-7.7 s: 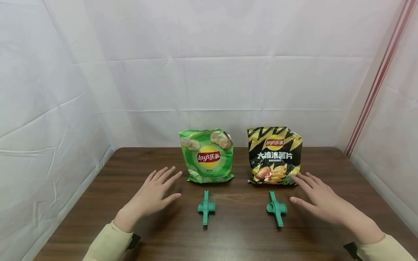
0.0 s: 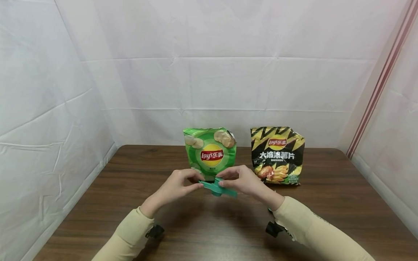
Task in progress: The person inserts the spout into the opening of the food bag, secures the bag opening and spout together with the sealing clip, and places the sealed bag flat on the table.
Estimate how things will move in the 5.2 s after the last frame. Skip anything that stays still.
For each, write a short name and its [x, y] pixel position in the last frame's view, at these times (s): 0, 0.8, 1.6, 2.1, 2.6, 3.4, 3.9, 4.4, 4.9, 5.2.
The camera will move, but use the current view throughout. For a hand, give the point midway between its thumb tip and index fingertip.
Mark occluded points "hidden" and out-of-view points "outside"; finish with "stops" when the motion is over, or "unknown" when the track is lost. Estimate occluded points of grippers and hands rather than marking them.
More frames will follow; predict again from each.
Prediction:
teal capped spout: [218, 185] [214, 183] [213, 179] [213, 180] [213, 183] [213, 185] [212, 185] [211, 188] [209, 191] [208, 193]
teal sealing clip: [217, 189] [213, 188] [211, 184] [211, 185] [212, 189] [212, 190] [211, 191] [210, 193] [208, 198] [208, 202]
left hand: [201, 182] [196, 181] [194, 179] [194, 178] [192, 181] [191, 182] [190, 183] [189, 186] [188, 191] [187, 194]
right hand: [214, 177] [210, 175] [208, 174] [209, 175] [209, 179] [207, 181] [207, 180] [206, 182] [204, 187] [204, 186]

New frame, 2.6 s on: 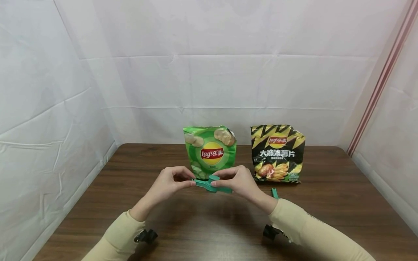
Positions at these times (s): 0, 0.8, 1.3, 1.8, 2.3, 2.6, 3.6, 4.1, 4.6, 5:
teal capped spout: [214, 181] [213, 184] [212, 183] [211, 186] [209, 189] [209, 191] [211, 189] [212, 187] [214, 184] [215, 183]
teal sealing clip: [212, 187] [212, 189] [211, 189] [210, 192] [208, 196] [209, 200] [212, 205] stops
left hand: [193, 179] [191, 180] [190, 182] [190, 184] [188, 189] [188, 192] [188, 199] [188, 201] stops
right hand: [209, 177] [208, 179] [207, 178] [206, 180] [204, 185] [204, 185] [208, 180] [209, 179] [211, 176] [213, 175]

